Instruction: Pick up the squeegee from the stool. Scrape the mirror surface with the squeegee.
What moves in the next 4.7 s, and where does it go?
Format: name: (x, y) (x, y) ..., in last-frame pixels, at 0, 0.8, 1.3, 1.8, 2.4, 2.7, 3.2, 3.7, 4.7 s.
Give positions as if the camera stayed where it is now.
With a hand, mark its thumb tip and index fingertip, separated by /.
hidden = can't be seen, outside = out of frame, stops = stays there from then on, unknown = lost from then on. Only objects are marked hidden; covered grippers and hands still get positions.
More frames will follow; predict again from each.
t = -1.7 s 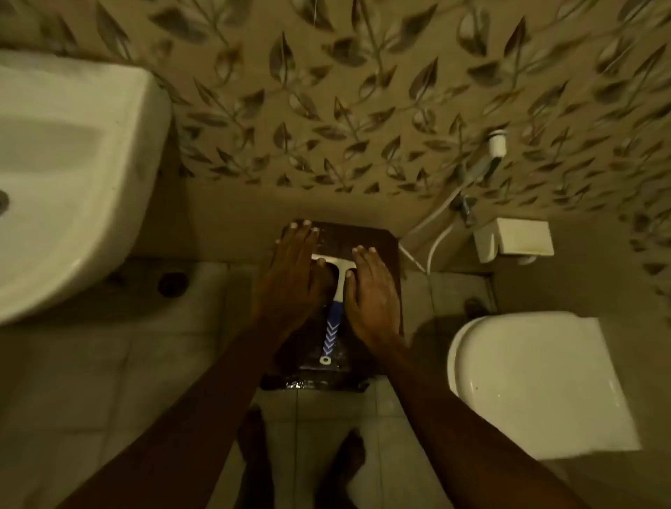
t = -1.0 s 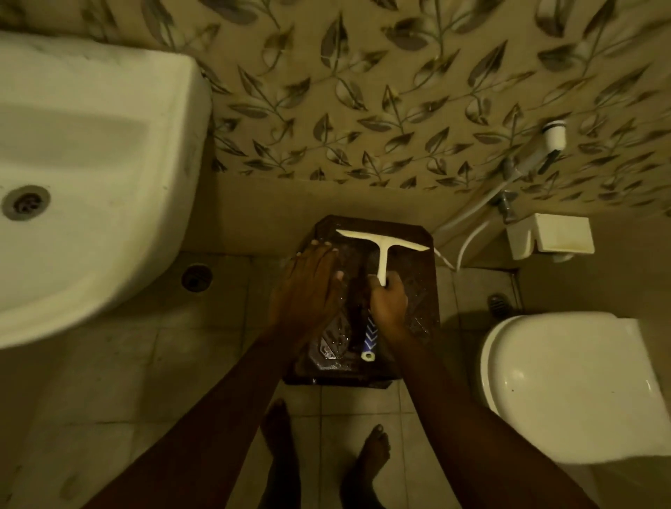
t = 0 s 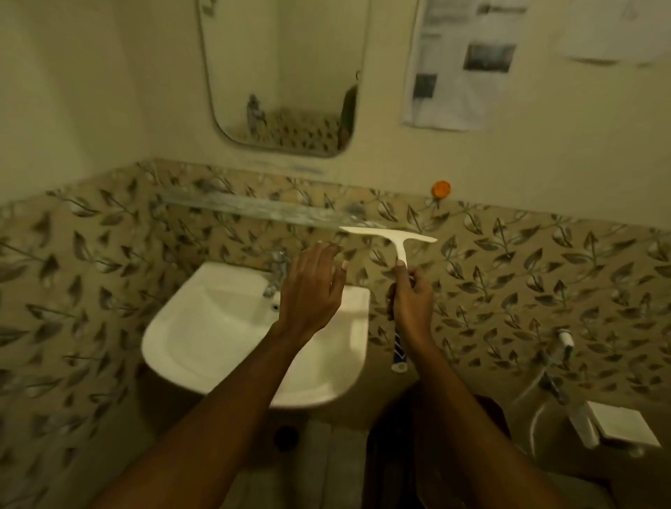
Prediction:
white squeegee with blue striped handle: (402, 268) (290, 49) outside outside outside outside outside outside outside
left hand: (340, 264)/(336, 252) (207, 27)/(212, 18) outside outside outside outside outside outside outside
right hand: (402, 262)/(390, 275) (293, 45)/(298, 51) outside outside outside outside outside outside/(318, 0) outside

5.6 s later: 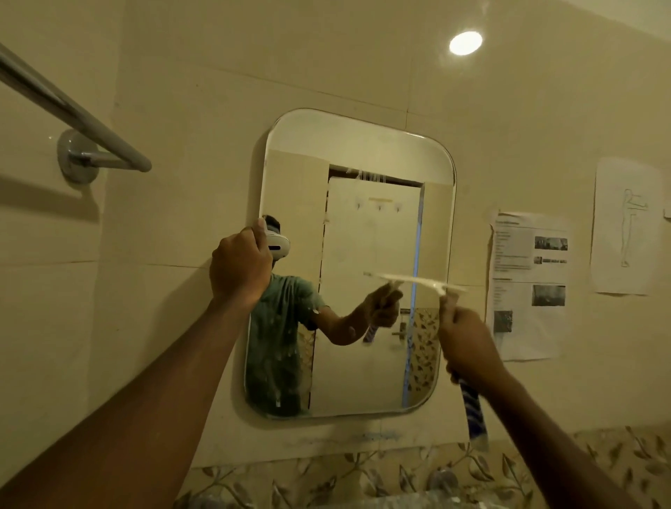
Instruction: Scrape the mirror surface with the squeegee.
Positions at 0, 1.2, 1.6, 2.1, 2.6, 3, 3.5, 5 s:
white squeegee with blue striped handle: (454, 327) (449, 342) (449, 374) (437, 447) (434, 444) (442, 389) (441, 400) (419, 190)
left hand: (257, 215)/(255, 241) (255, 254)/(250, 274) (256, 262)/(250, 282) (256, 269)/(251, 286) (255, 269)/(251, 286) (256, 270)/(250, 286) (255, 270)/(249, 282) (264, 185)/(262, 194)
right hand: (442, 295)/(434, 335) (438, 313)/(430, 346) (440, 341)/(429, 372) (428, 421)/(425, 462) (429, 418)/(422, 456) (438, 363)/(427, 393) (438, 378)/(429, 412) (417, 146)/(404, 176)

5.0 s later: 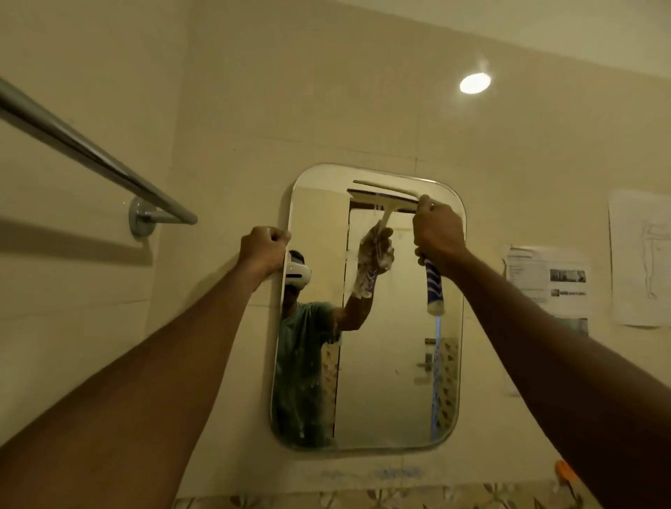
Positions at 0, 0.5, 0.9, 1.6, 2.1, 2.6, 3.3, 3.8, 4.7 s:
white squeegee with blue striped handle: (428, 233) (404, 290) (429, 228) (431, 272) (426, 220) (417, 279) (429, 222) (420, 318) (426, 315)
left hand: (289, 231)/(287, 238) (286, 230)/(285, 245) (286, 232)/(286, 240) (285, 232)/(285, 247) (284, 235)/(283, 247) (281, 248)/(280, 256) (282, 249)/(281, 260) (280, 262)/(280, 275) (276, 294)/(276, 309)
right hand: (424, 196)/(413, 221) (397, 258)/(390, 293) (417, 194)/(412, 217) (417, 238)/(413, 262) (415, 186)/(411, 212) (408, 245)/(401, 275) (415, 186)/(413, 215) (406, 278)/(403, 312) (414, 278)/(410, 313)

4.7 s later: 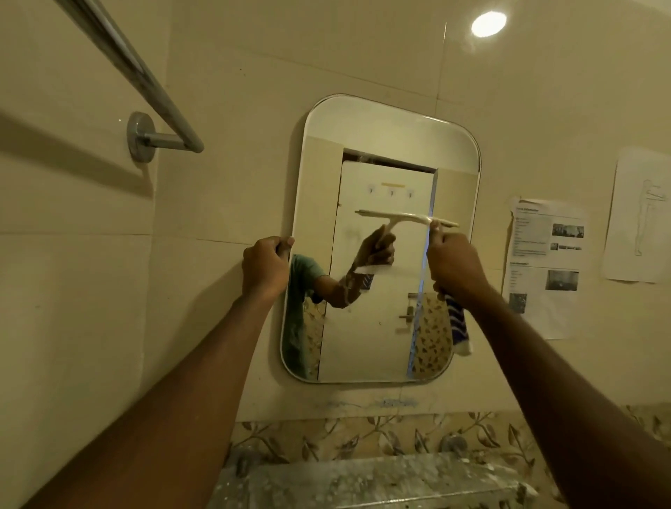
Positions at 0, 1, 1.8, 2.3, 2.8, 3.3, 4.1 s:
white squeegee with blue striped handle: (442, 258) (414, 382) (420, 382) (412, 425) (405, 409) (408, 398) (412, 441)
left hand: (288, 234)/(286, 250) (284, 257)/(283, 266) (283, 273)/(282, 281) (282, 288)/(281, 304) stops
right hand: (433, 221)/(426, 256) (407, 356)/(398, 395) (413, 355)/(405, 396) (409, 397)/(400, 440) (402, 390)/(393, 428) (405, 378)/(395, 414) (409, 420)/(400, 460)

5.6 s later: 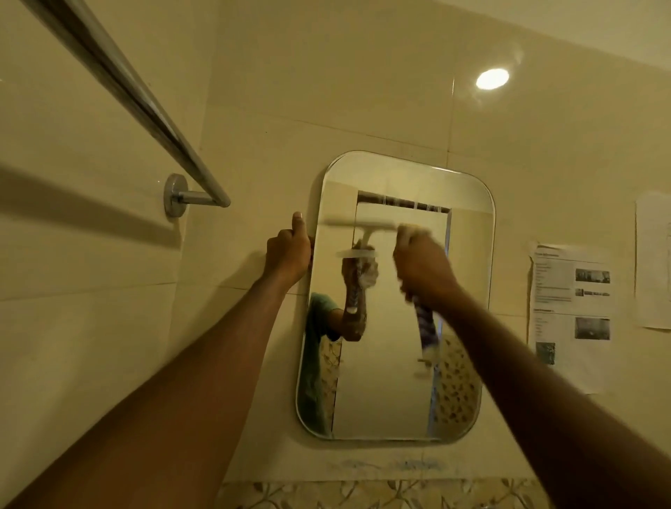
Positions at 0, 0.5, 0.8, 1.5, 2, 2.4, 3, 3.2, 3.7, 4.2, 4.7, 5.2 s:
white squeegee with blue striped handle: (410, 264) (397, 303) (413, 238) (387, 326) (379, 348) (361, 460) (363, 469) (371, 404) (391, 507) (437, 396) (419, 317) (419, 203)
left hand: (298, 211)/(312, 246) (290, 216)/(315, 251) (290, 217)/(316, 252) (290, 229)/(313, 263) (297, 246)/(308, 276) (300, 264)/(308, 293) (297, 273)/(305, 300) (297, 277)/(306, 307) (299, 282)/(307, 309) (304, 282)/(309, 314) (303, 276)/(305, 306) (312, 191)/(315, 218)
right hand: (398, 229)/(392, 258) (387, 269)/(379, 304) (402, 206)/(395, 225) (377, 293)/(369, 326) (372, 317)/(362, 351) (348, 434)/(340, 471) (352, 450)/(346, 485) (362, 386)/(355, 422) (383, 486)/outside (437, 371)/(418, 406) (412, 300)/(401, 331) (422, 190)/(424, 214)

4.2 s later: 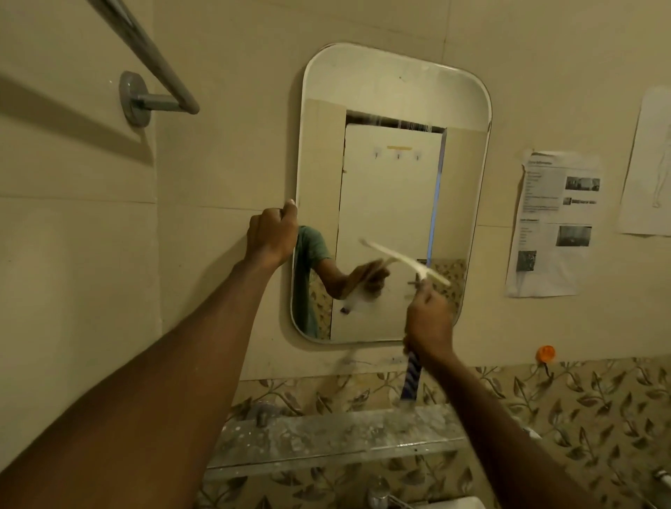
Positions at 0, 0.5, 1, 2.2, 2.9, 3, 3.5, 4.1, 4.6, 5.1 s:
white squeegee with blue striped handle: (421, 299) (406, 227) (409, 103) (481, 129) (496, 149) (502, 156) (493, 141) (486, 141) (461, 105) (440, 129)
left hand: (289, 198)/(297, 231) (288, 193)/(294, 224) (290, 95)/(296, 129) (302, 76)/(295, 117) (304, 77)/(294, 122) (304, 77)/(295, 121) (304, 77)/(295, 121) (304, 81)/(294, 121) (303, 80)/(295, 121) (290, 69)/(296, 115)
right hand: (423, 278)/(404, 309) (400, 210)/(388, 242) (412, 85)/(414, 117) (494, 122)/(492, 147) (508, 146)/(506, 165) (508, 150)/(509, 175) (480, 115)/(475, 145) (478, 104)/(466, 138) (455, 64)/(444, 88) (432, 89)/(420, 127)

